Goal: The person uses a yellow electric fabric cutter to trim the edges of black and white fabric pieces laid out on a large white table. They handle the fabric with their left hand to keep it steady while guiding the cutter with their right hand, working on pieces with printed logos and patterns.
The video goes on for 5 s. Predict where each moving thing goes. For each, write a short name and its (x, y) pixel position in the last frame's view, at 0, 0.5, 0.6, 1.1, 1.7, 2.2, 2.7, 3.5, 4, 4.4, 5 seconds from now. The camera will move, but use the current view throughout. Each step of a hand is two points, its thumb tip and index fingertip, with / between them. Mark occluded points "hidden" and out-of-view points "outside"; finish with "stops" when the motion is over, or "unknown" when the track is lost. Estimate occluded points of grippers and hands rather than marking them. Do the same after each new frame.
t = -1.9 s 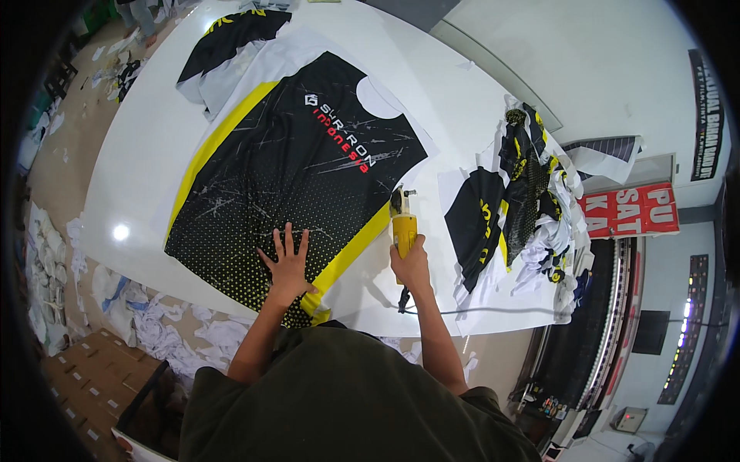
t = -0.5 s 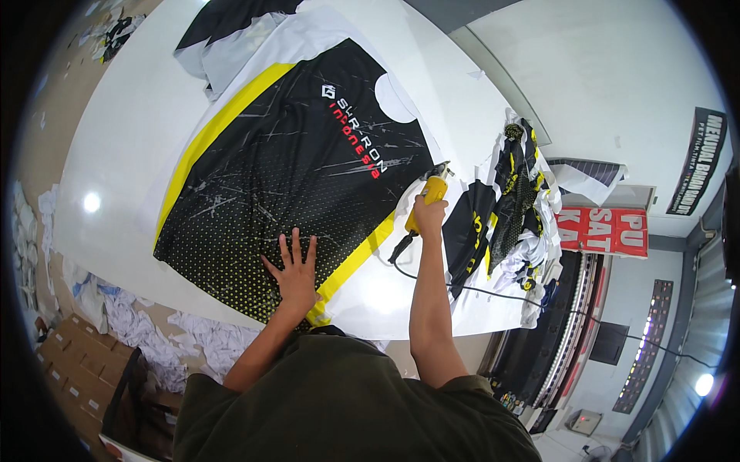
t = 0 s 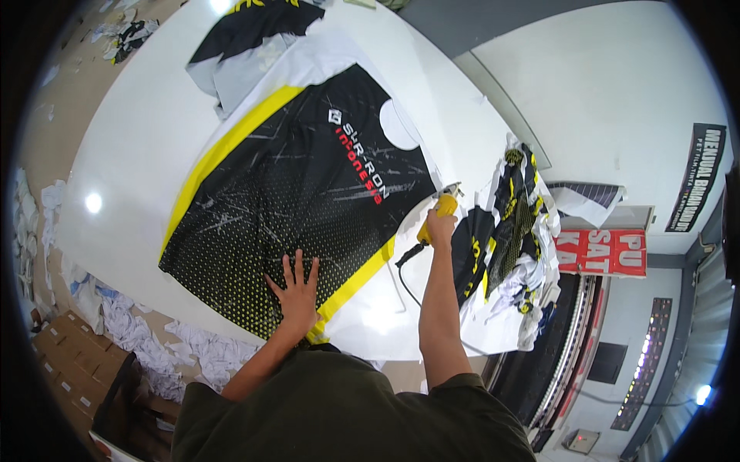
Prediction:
yellow electric fabric cutter: (443, 210) (452, 230) (434, 254) (381, 322) (381, 315) (382, 302) (388, 269) (388, 289) (375, 277) (378, 237) (377, 185)
black Sur-Ron jersey panel: (303, 202) (277, 193) (265, 196) (265, 190) (263, 207) (264, 208) (257, 214) (245, 225) (248, 226) (246, 225) (243, 223)
left hand: (318, 316)/(315, 260) (218, 297)/(220, 239) (223, 270)/(219, 223) (304, 264)/(292, 218) (296, 278)/(273, 232) (295, 282)/(274, 237) unknown
right hand: (432, 209)/(449, 217) (440, 242)/(453, 242) (424, 270)/(441, 265) (376, 338)/(395, 325) (374, 332)/(390, 321) (374, 320)/(392, 310) (379, 287)/(396, 279) (384, 309)/(399, 295) (369, 298)/(386, 286) (370, 257)/(389, 246) (371, 206)/(389, 196)

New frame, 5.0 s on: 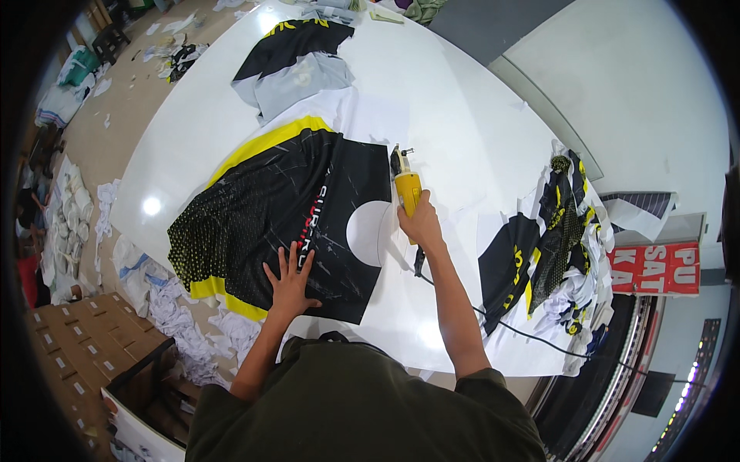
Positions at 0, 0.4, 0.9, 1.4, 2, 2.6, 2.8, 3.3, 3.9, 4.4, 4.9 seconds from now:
yellow electric fabric cutter: (408, 188) (405, 144) (378, 153) (488, 279) (402, 365) (398, 349) (399, 347) (408, 332) (415, 310) (414, 294) (408, 283)
black Sur-Ron jersey panel: (280, 219) (279, 220) (276, 244) (384, 196) (405, 194) (395, 198) (391, 200) (396, 200) (393, 198) (386, 200) (387, 198)
left hand: (317, 309)/(311, 252) (319, 310)/(312, 254) (263, 264)/(245, 257) (385, 167)/(381, 142) (318, 273)/(314, 242) (306, 287)/(306, 246) stops
right hand: (401, 208)/(421, 200) (398, 159)/(419, 151) (378, 161)/(382, 158) (476, 284)/(484, 283) (392, 381)/(415, 371) (386, 363)/(408, 357) (386, 360)/(408, 354) (398, 348)/(420, 338) (411, 330)/(431, 310) (417, 314)/(430, 289) (415, 302)/(422, 279)

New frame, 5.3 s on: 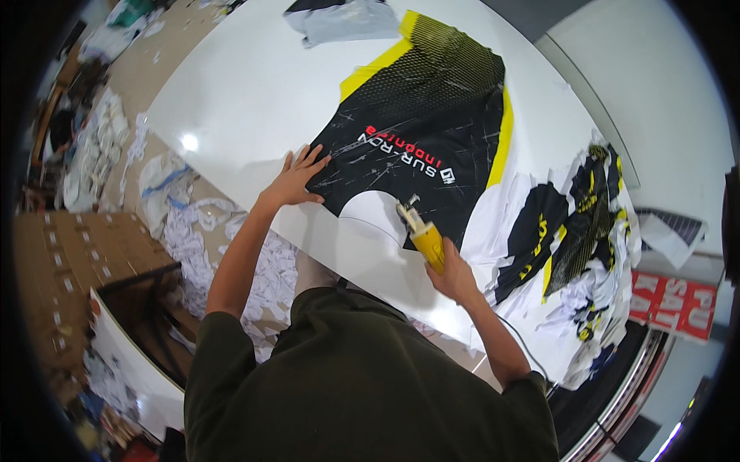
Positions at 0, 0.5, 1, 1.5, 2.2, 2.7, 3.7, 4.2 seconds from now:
yellow electric fabric cutter: (427, 241) (362, 292) (330, 265) (335, 256) (353, 234) (368, 229) (355, 303) (395, 310)
black Sur-Ron jersey panel: (416, 125) (413, 128) hidden hidden (416, 127) (415, 127) (399, 118) (394, 128)
left hand: (318, 205)/(328, 158) (323, 188)/(355, 153) unknown
right hand: (427, 266)/(443, 241) (348, 308)/(372, 304) (308, 276)/(339, 280) (314, 266)/(344, 271) (330, 234)/(351, 248) (345, 228)/(366, 245) (335, 299)/(356, 319) (373, 317)/(400, 325)

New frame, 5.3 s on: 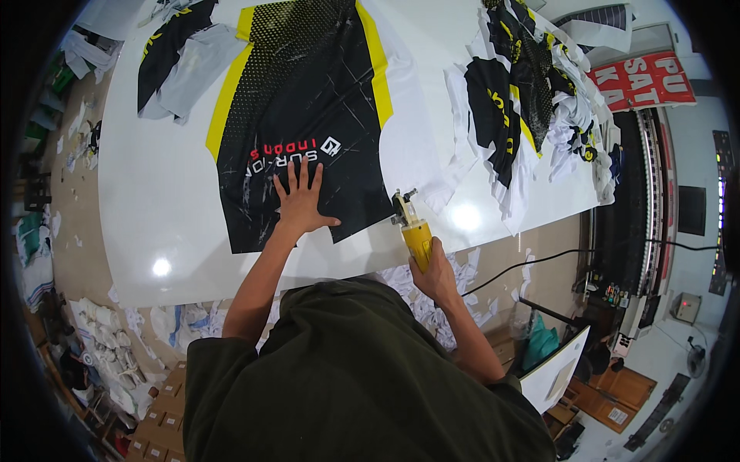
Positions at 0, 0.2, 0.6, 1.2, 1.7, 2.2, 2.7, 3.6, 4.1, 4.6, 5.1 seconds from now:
yellow electric fabric cutter: (416, 239) (413, 227) (404, 199) (402, 159) (422, 128) (442, 178) (420, 228) (391, 224) (391, 196) (387, 153) (380, 109)
black Sur-Ron jersey panel: (303, 121) (304, 119) (305, 117) (311, 115) (309, 112) (292, 136) (286, 146) (273, 154) stops
left hand: (334, 225)/(318, 164) (335, 227)/(319, 165) (340, 227)/(323, 167) (347, 227)/(329, 168) (349, 226)/(330, 168) (305, 250)/(296, 206) (231, 163)/(204, 151) (310, 249)/(301, 187) unknown
right hand: (413, 259)/(431, 242) (409, 248)/(429, 231) (398, 218)/(420, 205) (389, 174)/(412, 172) (405, 135)/(433, 139) (429, 189)/(452, 190) (408, 248)/(432, 240) (384, 245)/(407, 228) (384, 217)/(405, 200) (382, 173)/(402, 158) (376, 128)/(395, 114)

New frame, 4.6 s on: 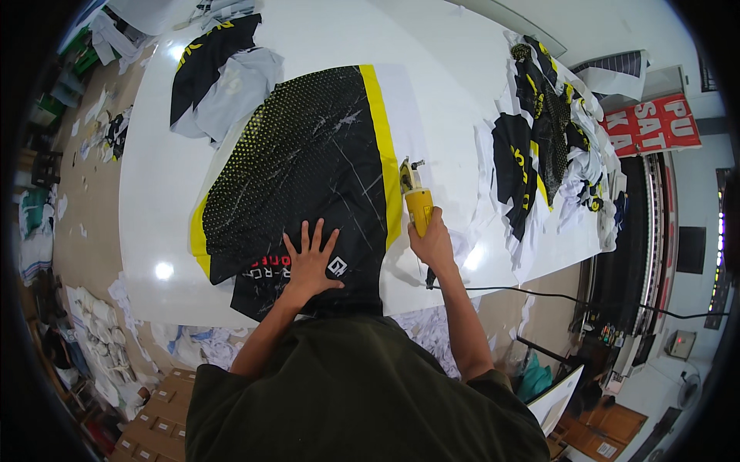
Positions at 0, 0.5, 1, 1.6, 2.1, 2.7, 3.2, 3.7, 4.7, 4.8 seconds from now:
yellow electric fabric cutter: (419, 207) (414, 159) (403, 112) (389, 68) (427, 193) (477, 317) (520, 292) (537, 265) (557, 228) (557, 228)
black Sur-Ron jersey panel: (303, 191) (302, 190) (302, 189) (302, 185) (299, 194) (233, 47) stops
ebike land printed fabric sheet: (532, 162) (532, 162) (532, 162) (532, 162) (532, 162) (532, 162) (535, 156) (460, 127) (438, 133) (439, 143)
right hand: (413, 225)/(432, 212) (410, 181)/(428, 169) (402, 138)/(419, 128) (388, 92)/(408, 82) (421, 209)/(438, 199) (457, 321)/(472, 317) (498, 296)/(506, 296) (518, 271)/(521, 271) (473, 202)/(473, 186) (467, 208)/(466, 194)

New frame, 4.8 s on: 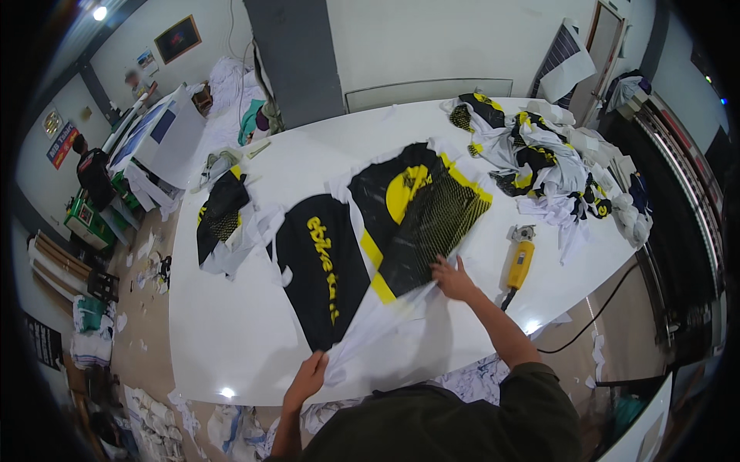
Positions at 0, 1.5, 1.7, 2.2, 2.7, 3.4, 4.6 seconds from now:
yellow electric fabric cutter: (520, 262) (520, 262) (520, 262) (520, 262) (520, 262) (524, 254) (450, 363)
ebike land printed fabric sheet: (370, 243) (361, 182) (374, 196) (372, 224) (363, 224) (375, 237) (374, 248)
left hand: (326, 358)/(324, 362) (173, 259)/(167, 236) (237, 291)/(240, 274) (286, 336)/(283, 324) (295, 319)/(271, 302) (303, 353)/(276, 335) (323, 351)/(297, 322)
right hand: (440, 286)/(434, 274) (537, 176)/(526, 151) (515, 215)/(504, 198) (492, 380)/(487, 373) (458, 270)/(464, 252) (509, 264)/(527, 262) (454, 383)/(470, 375)

